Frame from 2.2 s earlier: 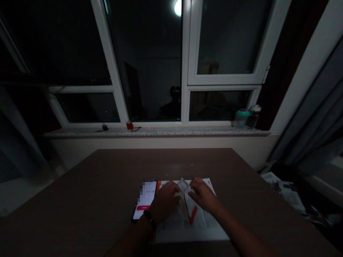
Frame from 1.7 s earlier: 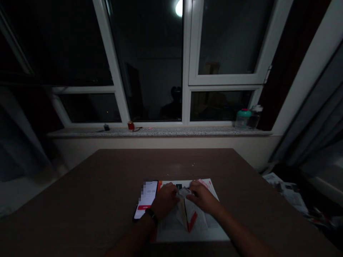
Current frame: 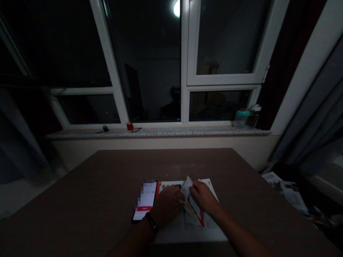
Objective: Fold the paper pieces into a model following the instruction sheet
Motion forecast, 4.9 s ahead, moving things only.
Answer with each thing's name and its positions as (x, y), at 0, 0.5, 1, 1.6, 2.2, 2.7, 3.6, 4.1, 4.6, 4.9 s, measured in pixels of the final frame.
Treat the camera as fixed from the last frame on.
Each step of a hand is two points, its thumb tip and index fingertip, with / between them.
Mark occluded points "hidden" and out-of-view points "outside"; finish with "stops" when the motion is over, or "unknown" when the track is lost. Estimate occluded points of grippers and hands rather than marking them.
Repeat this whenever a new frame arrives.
folded printed paper model: (190, 200) (187, 194) (184, 191) (184, 190) (185, 192) (185, 194) (185, 194) (187, 194) (186, 198) (186, 198)
left hand: (182, 203)/(183, 202) (180, 205)/(185, 198) (180, 209)/(185, 196) (180, 208)/(184, 195) (182, 206)/(184, 201) (185, 205)/(185, 203) (186, 209)/(183, 207) (183, 209)/(184, 207) (179, 201)/(185, 200) (179, 203)/(185, 199)
right hand: (191, 187)/(188, 191) (194, 186)/(190, 184) (189, 200)/(184, 197) (189, 198)/(185, 195) (193, 192)/(190, 189) (194, 190)/(193, 193) (188, 186)/(190, 191) (192, 183)/(194, 186) (191, 190)/(190, 190) (190, 195)/(187, 196)

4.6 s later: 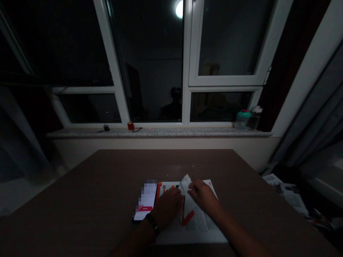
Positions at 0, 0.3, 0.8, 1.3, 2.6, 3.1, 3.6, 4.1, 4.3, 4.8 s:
folded printed paper model: (186, 198) (186, 199) (186, 200) (185, 200) (184, 199) (182, 195) (180, 193) (181, 191) stops
left hand: (180, 202)/(186, 201) (179, 203)/(186, 200) (181, 203)/(185, 200) (180, 203)/(185, 198) (180, 211)/(182, 204) (173, 197)/(179, 196) (173, 199)/(179, 192) (171, 199)/(177, 197) (173, 199)/(175, 198) (173, 197)/(173, 200)
right hand: (192, 191)/(190, 190) (191, 196)/(188, 197) (193, 196)/(188, 200) (189, 200)/(186, 199) (197, 187)/(192, 185) (195, 198)/(187, 192) (191, 197)/(187, 198) (190, 198)/(186, 193) (188, 196)/(189, 196) (187, 196)/(190, 198)

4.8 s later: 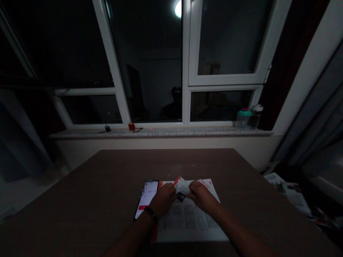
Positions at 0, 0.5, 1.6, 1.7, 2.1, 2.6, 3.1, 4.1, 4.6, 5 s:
folded printed paper model: (182, 190) (181, 190) (182, 188) (182, 188) (182, 188) (181, 191) (183, 185) (187, 192) stops
left hand: (174, 196)/(174, 199) (175, 197)/(177, 201) (178, 198)/(181, 196) (178, 202)/(182, 196) (177, 207)/(184, 194) (179, 198)/(178, 193) (180, 199)/(183, 189) (184, 206)/(190, 205) (188, 215)/(192, 205) (190, 221)/(192, 204)
right hand: (188, 195)/(191, 197) (194, 201)/(184, 202) (187, 198)/(183, 197) (187, 200)/(183, 197) (188, 200)/(183, 196) (189, 197)/(189, 190) (187, 195)/(188, 195) (192, 191)/(193, 192) (196, 191)/(196, 192) (194, 190)/(195, 189)

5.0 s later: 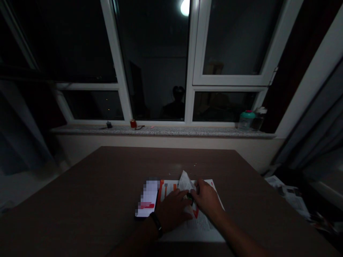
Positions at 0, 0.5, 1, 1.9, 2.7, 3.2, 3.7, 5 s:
folded printed paper model: (190, 193) (191, 196) (191, 195) (189, 190) (186, 190) (186, 190) (186, 191) (187, 204)
left hand: (191, 220)/(193, 204) (192, 221)/(194, 203) (192, 222)/(195, 204) (188, 216)/(190, 195) (182, 205)/(187, 198) (181, 205)/(186, 192) (182, 204)/(186, 195) (176, 199)/(187, 195)
right hand: (196, 190)/(196, 188) (199, 190)/(198, 190) (198, 188)/(198, 190) (196, 193)/(192, 194) (190, 201)/(186, 194) (190, 202)/(184, 193) (192, 199)/(185, 196) (198, 199)/(188, 198)

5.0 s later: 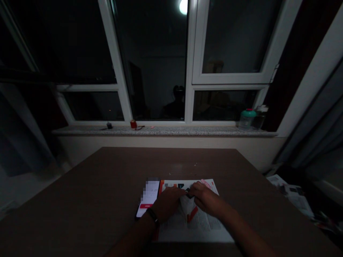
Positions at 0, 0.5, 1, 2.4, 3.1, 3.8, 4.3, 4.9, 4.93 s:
folded printed paper model: (188, 204) (187, 203) (187, 201) (186, 205) (185, 203) (185, 196) (187, 196) (185, 194) (184, 194)
left hand: (176, 199)/(187, 195) (177, 200)/(184, 203) (177, 202)/(188, 194) (177, 196)/(178, 192) (180, 199)/(183, 197) (184, 205)/(187, 196) (185, 205)/(187, 199) (183, 203)/(184, 198) (183, 203)/(184, 198)
right hand: (198, 199)/(188, 198) (197, 201)/(187, 200) (196, 198)/(185, 193) (193, 195)/(192, 193) (190, 198)/(185, 197) (195, 193)/(194, 192) (195, 191)/(194, 193) (193, 198)/(188, 199) (193, 198)/(187, 199)

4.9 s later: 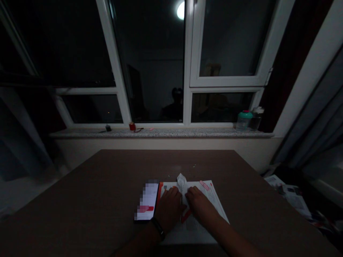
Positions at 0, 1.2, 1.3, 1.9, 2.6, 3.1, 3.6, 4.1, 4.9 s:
folded printed paper model: (184, 196) (184, 194) (184, 194) (185, 192) (182, 197) (182, 191) (183, 189) stops
left hand: (183, 205)/(183, 200) (182, 203)/(184, 192) (182, 203)/(184, 192) (178, 202)/(185, 196) (174, 195)/(180, 194) (177, 199)/(182, 196) (178, 204)/(185, 194) (179, 207)/(185, 195) (179, 210)/(185, 200)
right hand: (193, 200)/(187, 201) (192, 198)/(185, 188) (192, 197)/(186, 188) (191, 203)/(185, 202) (190, 193)/(187, 197) (190, 199)/(184, 199) (192, 203)/(180, 196) (195, 200)/(184, 197) (191, 198)/(184, 196)

